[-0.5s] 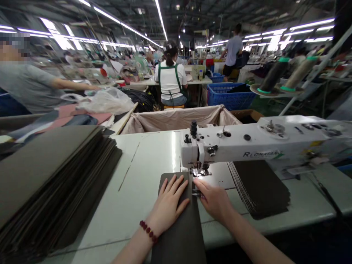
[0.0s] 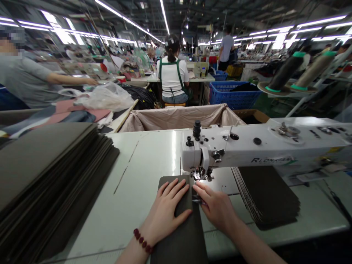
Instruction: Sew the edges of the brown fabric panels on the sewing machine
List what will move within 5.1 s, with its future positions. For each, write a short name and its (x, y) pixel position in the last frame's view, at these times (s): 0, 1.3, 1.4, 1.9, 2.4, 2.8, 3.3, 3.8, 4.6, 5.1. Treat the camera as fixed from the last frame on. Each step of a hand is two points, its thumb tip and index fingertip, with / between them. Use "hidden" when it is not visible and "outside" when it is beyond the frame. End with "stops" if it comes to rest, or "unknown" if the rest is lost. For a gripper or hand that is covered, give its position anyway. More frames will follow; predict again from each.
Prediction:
brown fabric panel: (178, 229) (180, 223) (180, 219) (178, 202) (177, 190) (175, 175) (174, 164) (173, 155) stops
left hand: (188, 209)/(190, 186) (187, 204)/(191, 187) (186, 203)/(191, 187) (185, 203)/(190, 188) (184, 202)/(190, 187) (183, 201)/(189, 187) (184, 200)/(188, 186) (186, 197)/(187, 178) stops

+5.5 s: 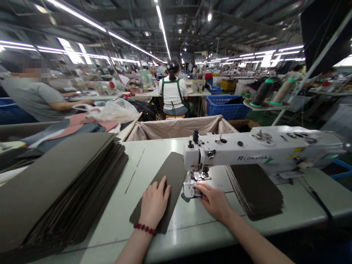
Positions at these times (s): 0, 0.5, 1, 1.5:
brown fabric panel: (164, 188) (169, 230) (174, 233) (176, 228)
small metal thread snips: hidden (207, 185) (242, 234) (231, 239)
left hand: (167, 188)/(167, 177) (156, 231)/(171, 216) (224, 236)/(227, 235) (224, 235)/(227, 239)
right hand: (205, 198)/(196, 187) (209, 189)/(204, 185) (243, 242)/(242, 243) (234, 246)/(235, 251)

